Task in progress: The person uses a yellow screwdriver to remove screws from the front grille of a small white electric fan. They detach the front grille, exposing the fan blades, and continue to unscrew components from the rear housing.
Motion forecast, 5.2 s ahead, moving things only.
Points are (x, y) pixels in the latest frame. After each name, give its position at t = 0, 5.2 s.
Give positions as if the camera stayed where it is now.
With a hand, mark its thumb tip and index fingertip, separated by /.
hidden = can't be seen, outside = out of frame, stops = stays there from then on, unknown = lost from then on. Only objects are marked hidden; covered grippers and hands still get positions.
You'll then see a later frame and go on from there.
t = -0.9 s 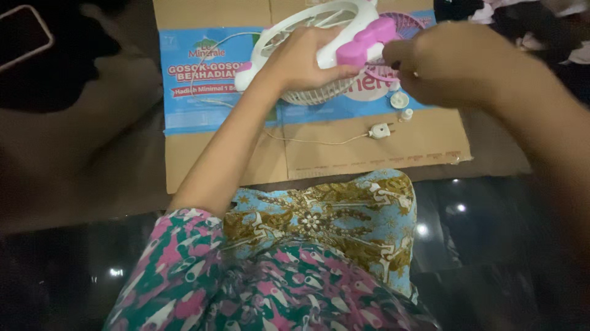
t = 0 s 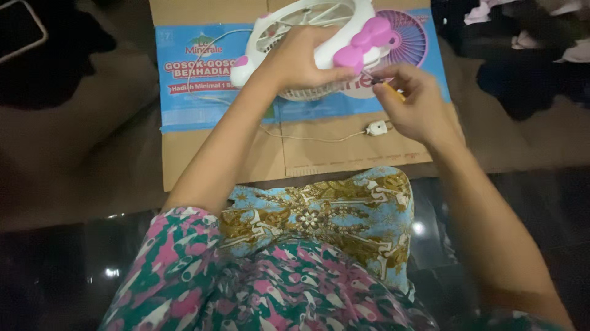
yellow screwdriver: (382, 83) (353, 27)
left hand: (351, 82)/(354, 37) outside
right hand: (375, 88)/(372, 76) (347, 34)/(347, 37)

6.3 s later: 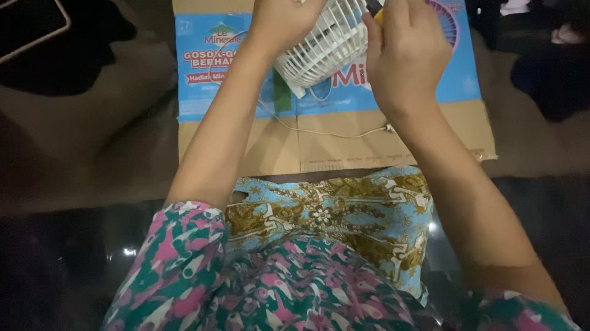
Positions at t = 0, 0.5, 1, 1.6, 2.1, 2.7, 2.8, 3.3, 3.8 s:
small white fan with pink bow: hidden hidden (321, 35) (330, 49) stops
yellow screwdriver: (375, 10) (379, 22) (408, 27) (396, 73) (407, 55) (416, 50) (418, 50) (404, 54) (405, 54)
right hand: (366, 18)/(386, 10) (368, 23)/(374, 26) (384, 11)/(388, 12) (415, 37)/(392, 42) (385, 52)/(419, 27) (374, 64)/(410, 22) (371, 62)/(404, 23) (357, 63)/(412, 19) (358, 62)/(413, 18)

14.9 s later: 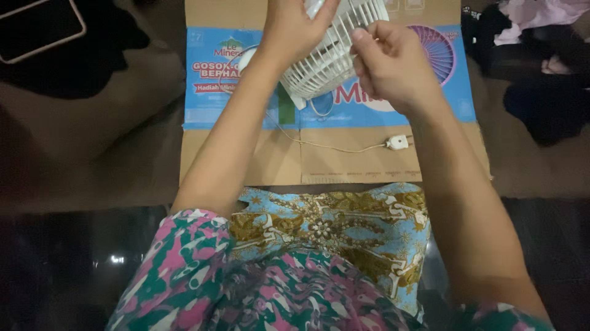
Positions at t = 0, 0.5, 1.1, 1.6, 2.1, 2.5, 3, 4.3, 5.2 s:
small white fan with pink bow: hidden hidden (331, 47) (333, 53) (324, 60) (317, 67) (326, 62) (323, 69) (291, 62)
yellow screwdriver: hidden hidden (417, 20) (399, 81) (404, 62) (402, 69) (408, 69) (397, 106) (300, 141)
right hand: (361, 32)/(359, 54) (364, 28)/(375, 20) (400, 4)/outside (413, 47)/(400, 43) (366, 71)/(405, 33) (360, 83)/(401, 48) (373, 76)/(410, 42) (382, 99)/(392, 84) (296, 145)/(295, 134)

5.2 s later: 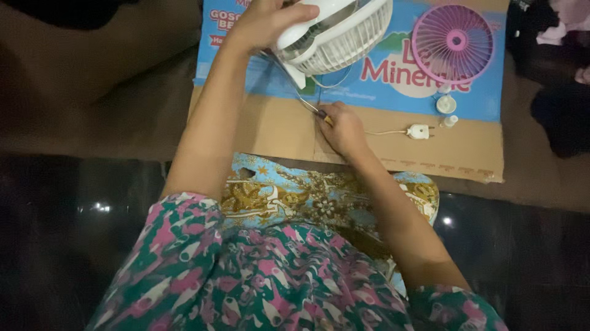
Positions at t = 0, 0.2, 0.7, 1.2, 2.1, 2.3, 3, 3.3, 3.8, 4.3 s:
small white fan with pink bow: (332, 26) (328, 24) (328, 23) (327, 18) (335, 19) (332, 21) (337, 28) (333, 37) (347, 55) (342, 59)
yellow screwdriver: (323, 115) (321, 116) (322, 117) (322, 113) (364, 103) (414, 97) (412, 96) (417, 87) (411, 119) (400, 132)
left hand: (313, 14)/(314, 3) (309, 7)/(308, 9) (302, 1)/(304, 7) outside/(294, 12) (308, 5)/(306, 15) (310, 10)/(305, 19) (308, 21)/(304, 32) (302, 41)/(296, 50) (333, 86)/(312, 78) (381, 124)/(372, 91)
right hand: (318, 119)/(319, 107) (315, 118)/(319, 113) (317, 118)/(324, 113) (323, 119)/(326, 113) (359, 107)/(363, 104) (410, 99)/(413, 94) (404, 97)/(409, 94) (405, 82)/(408, 83) (430, 84)/(408, 84) (422, 99)/(397, 99)

